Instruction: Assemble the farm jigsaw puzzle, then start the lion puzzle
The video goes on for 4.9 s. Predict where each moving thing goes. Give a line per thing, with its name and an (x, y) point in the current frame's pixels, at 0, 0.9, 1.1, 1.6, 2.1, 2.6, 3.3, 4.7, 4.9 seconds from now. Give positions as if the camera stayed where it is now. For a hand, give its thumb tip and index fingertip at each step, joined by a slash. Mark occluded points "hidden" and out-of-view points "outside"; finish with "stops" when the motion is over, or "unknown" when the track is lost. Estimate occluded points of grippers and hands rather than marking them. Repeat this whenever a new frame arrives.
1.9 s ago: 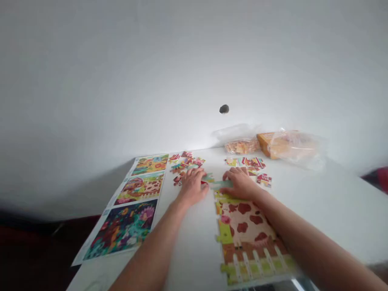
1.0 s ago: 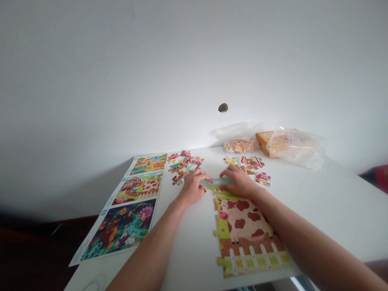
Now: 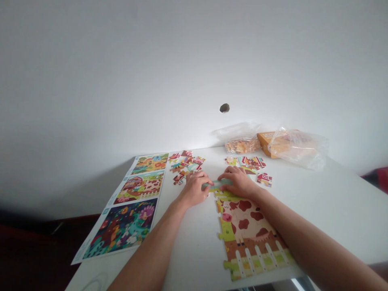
pale blue puzzle piece with red stripe: (178, 179) (191, 174) (196, 174) (198, 176) (200, 175) (196, 177) (194, 177) (183, 179) (183, 179)
barn roof peak puzzle piece: (250, 162) (250, 162) (250, 162) (250, 162) (250, 162) (250, 162) (246, 162) (230, 164) (216, 179)
left hand: (207, 187)/(213, 187) (188, 176)/(195, 169) (197, 176)/(197, 173) (192, 180)/(199, 169) (193, 173)/(198, 167) (191, 174)/(195, 169) (187, 174)/(192, 170) (209, 182)/(211, 169) (208, 179)/(210, 170)
right hand: (221, 187)/(219, 181) (222, 187)/(221, 179) (222, 187)/(221, 180) (222, 187)/(221, 179) (223, 187)/(222, 179) (223, 187)/(222, 179) (245, 165)/(243, 163) (234, 159)/(233, 159) (219, 174)/(219, 173)

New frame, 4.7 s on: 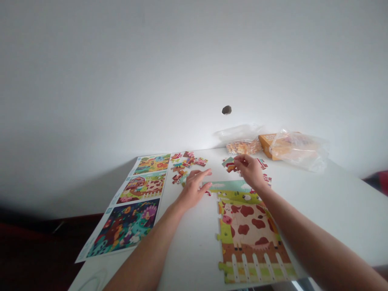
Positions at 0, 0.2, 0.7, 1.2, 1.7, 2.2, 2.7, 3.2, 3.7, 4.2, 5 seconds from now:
barn roof peak puzzle piece: (231, 165) (217, 181) (198, 181) (199, 186) (197, 187) (195, 188) (196, 187) stops
assembled cow puzzle section: (250, 225) (250, 225) (252, 217) stops
left hand: (210, 183)/(212, 170) (209, 180)/(211, 171) (192, 174)/(199, 172) (194, 179)/(200, 177) (198, 189)/(203, 183) (196, 192)/(201, 184) (198, 193)/(202, 188) (199, 194)/(200, 191) (197, 191)/(204, 190) (198, 190)/(204, 190) (198, 187)/(204, 186)
right hand: (236, 160)/(235, 160) (220, 175)/(220, 175) (216, 188)/(211, 182) (219, 188)/(215, 180) (220, 188)/(216, 180) (220, 188)/(216, 180) (220, 188)/(216, 180) (221, 188)/(217, 180) (221, 188)/(217, 180) (252, 159)/(255, 156) (257, 163)/(262, 162)

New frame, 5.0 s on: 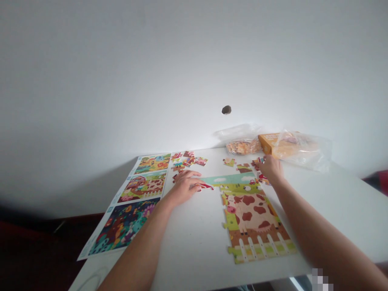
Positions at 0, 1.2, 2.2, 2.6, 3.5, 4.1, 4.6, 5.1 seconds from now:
red striped puzzle piece with yellow patch: (261, 162) (189, 175) (189, 182) (190, 193) (209, 193) (206, 198) stops
left hand: (199, 185)/(205, 185) (183, 173)/(186, 172) (193, 181)/(195, 178) (195, 183)/(193, 185) (207, 191)/(210, 186) (199, 183)/(203, 183) (199, 183)/(204, 184) (206, 205)/(209, 192)
right hand: (257, 162)/(262, 161) (220, 185)/(218, 184) (221, 185)/(218, 185) (221, 185)/(218, 186) (217, 191)/(217, 193) (214, 203)/(210, 195) (212, 205)/(208, 196) (213, 206)/(207, 193)

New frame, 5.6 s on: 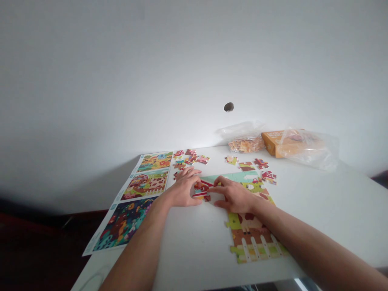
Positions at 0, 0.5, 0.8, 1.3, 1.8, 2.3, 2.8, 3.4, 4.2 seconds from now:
left hand: (199, 202)/(199, 189) (199, 196)/(200, 183) (199, 192)/(202, 186) (199, 192)/(205, 188) (198, 189)/(204, 187) (203, 193)/(206, 188) stops
right hand: (217, 205)/(207, 193) (217, 207)/(207, 197) (218, 209)/(206, 198) (219, 210)/(205, 199) (218, 204)/(205, 188) (221, 191)/(214, 187) (254, 172)/(252, 165) (260, 170)/(259, 164) (263, 168)/(259, 164)

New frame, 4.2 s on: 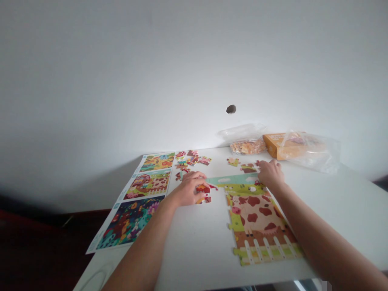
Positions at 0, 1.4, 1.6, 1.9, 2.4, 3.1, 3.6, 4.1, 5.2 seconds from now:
red barn window puzzle piece: hidden hidden hidden (226, 186) (218, 190) (219, 184) (213, 186) (212, 190) (213, 195)
left hand: (204, 194)/(209, 189) (204, 194)/(209, 190) (204, 194)/(209, 189) (217, 198)/(221, 178) (210, 186)/(214, 185) (214, 183)/(216, 177) (209, 181)/(214, 178) (208, 181)/(211, 181) (208, 190)/(212, 188)
right hand: (265, 170)/(260, 166) (243, 192)/(239, 174) (240, 190)/(235, 171) (224, 190)/(224, 189) (220, 206)/(214, 188) (219, 197)/(216, 171) (223, 191)/(217, 175) (221, 197)/(218, 182) (221, 202)/(216, 193)

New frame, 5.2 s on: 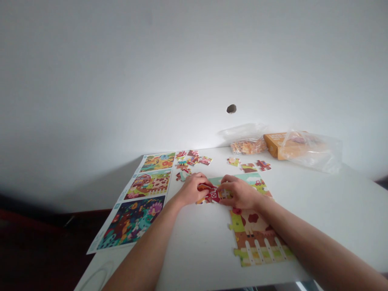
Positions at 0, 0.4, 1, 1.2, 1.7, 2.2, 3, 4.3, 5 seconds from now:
red striped puzzle piece with yellow patch: (204, 200) (204, 200) (204, 200) (204, 200) (204, 200) (204, 200) (205, 201) (199, 206) (206, 197)
red barn window puzzle piece: (213, 195) (214, 194) (213, 195) (213, 195) (214, 195) (214, 195) (202, 195) (201, 194) (198, 192)
left hand: (208, 190)/(212, 188) (208, 192)/(213, 188) (205, 185)/(211, 187) (208, 187)/(212, 188) (210, 189)/(212, 187) (209, 189)/(213, 187) (205, 189)/(209, 189) (200, 200)/(211, 194) (204, 207)/(203, 190)
right hand: (222, 202)/(217, 193) (222, 202)/(218, 193) (221, 202)/(213, 195) (221, 202)/(213, 196) (221, 202)/(213, 190) (223, 201)/(216, 183) (221, 198)/(216, 187) (226, 209)/(213, 207) (226, 198)/(220, 184)

